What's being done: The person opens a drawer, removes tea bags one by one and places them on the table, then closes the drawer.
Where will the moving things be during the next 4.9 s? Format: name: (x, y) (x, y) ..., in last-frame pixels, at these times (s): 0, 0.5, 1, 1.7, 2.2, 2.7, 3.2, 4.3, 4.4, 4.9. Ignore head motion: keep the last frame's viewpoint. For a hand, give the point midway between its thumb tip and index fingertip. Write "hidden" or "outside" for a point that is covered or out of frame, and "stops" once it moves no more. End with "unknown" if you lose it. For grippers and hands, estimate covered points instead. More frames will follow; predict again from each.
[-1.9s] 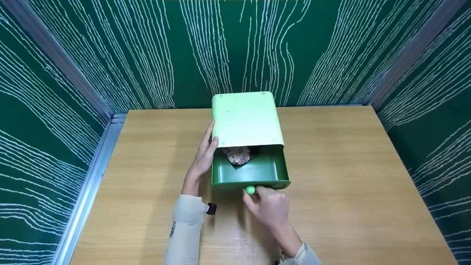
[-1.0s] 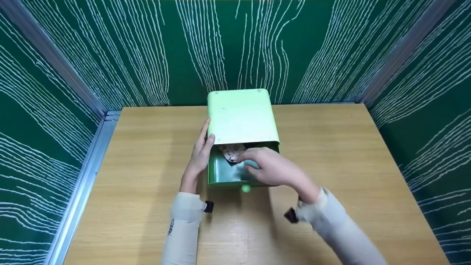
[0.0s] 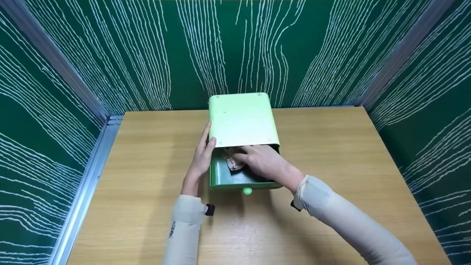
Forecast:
white and black tea bag: (235, 162) (266, 147) (297, 139) hidden hidden (287, 155) stops
white and black tea bag: hidden (241, 155) (241, 155) (241, 155) (241, 155) (241, 155) (241, 155) (253, 175) (262, 172) (302, 155)
right hand: (248, 156) (280, 148) (306, 138) (284, 155) (286, 153) (307, 136) (253, 168) (261, 170) (271, 168) (311, 152)

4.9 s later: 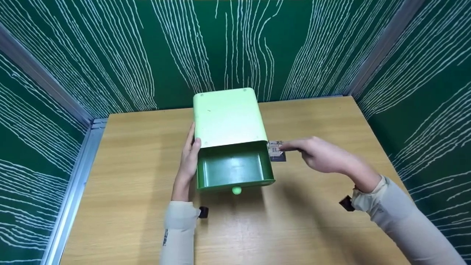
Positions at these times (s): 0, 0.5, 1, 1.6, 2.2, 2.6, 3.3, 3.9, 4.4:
dark green drawer with round knob: (235, 171) (235, 171) (235, 171) (235, 171) (235, 171) (235, 171) (233, 167) (232, 153) (231, 150)
white and black tea bag: (291, 150) (299, 144) (295, 151) stops
right hand: (299, 147) (307, 142) (300, 149) (301, 149) (305, 143) (290, 179) (242, 183) (239, 158) (240, 154)

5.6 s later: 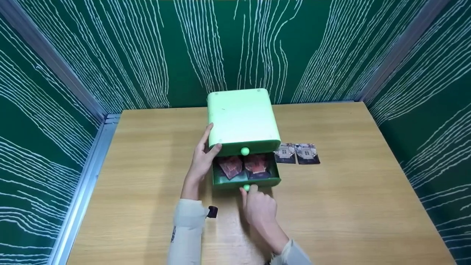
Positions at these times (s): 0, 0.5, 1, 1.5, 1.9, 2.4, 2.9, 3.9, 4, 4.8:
red and black tea bag: (231, 167) (231, 167) (231, 167) (230, 177) (230, 177) (238, 182) (314, 160) (288, 174) (288, 174) (291, 175)
right hand: (256, 189) (257, 207) (249, 222) (242, 177) (235, 171) (244, 175) (318, 155) (291, 180) (292, 178) (305, 167)

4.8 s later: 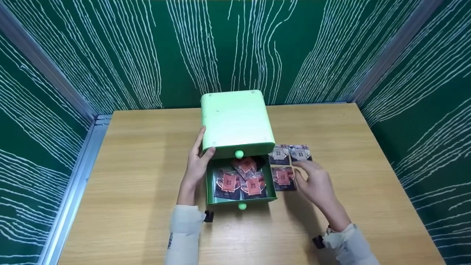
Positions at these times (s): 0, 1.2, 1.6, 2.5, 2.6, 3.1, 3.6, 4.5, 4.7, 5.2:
red and black tea bag: (246, 166) (243, 174) (304, 168) (306, 177) stops
red and black tea bag: (254, 187) (254, 187) (254, 187) (254, 187) (254, 187) (254, 187) (254, 187) (255, 181) (256, 177) (301, 181)
right hand: (299, 168) (257, 174) (308, 165) (312, 183) (313, 183) (310, 182) (280, 181) (254, 170) (254, 170) (302, 179)

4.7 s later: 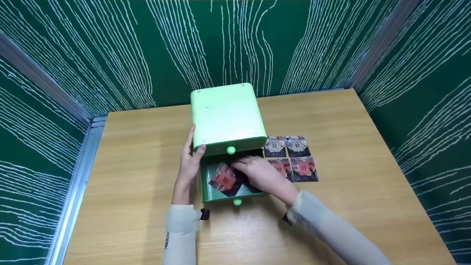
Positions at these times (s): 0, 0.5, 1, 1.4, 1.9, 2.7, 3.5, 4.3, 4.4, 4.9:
red and black tea bag: (248, 172) (292, 175) (324, 164) (328, 167) stops
red and black tea bag: (226, 180) (226, 180) (226, 180) (226, 180) (226, 180) (226, 180) (225, 186) (247, 176) (264, 169) (331, 146)
right hand: (248, 165) (296, 172) (336, 165) (336, 168) (333, 169) (310, 169) (231, 184) (258, 168) (272, 165) (337, 147)

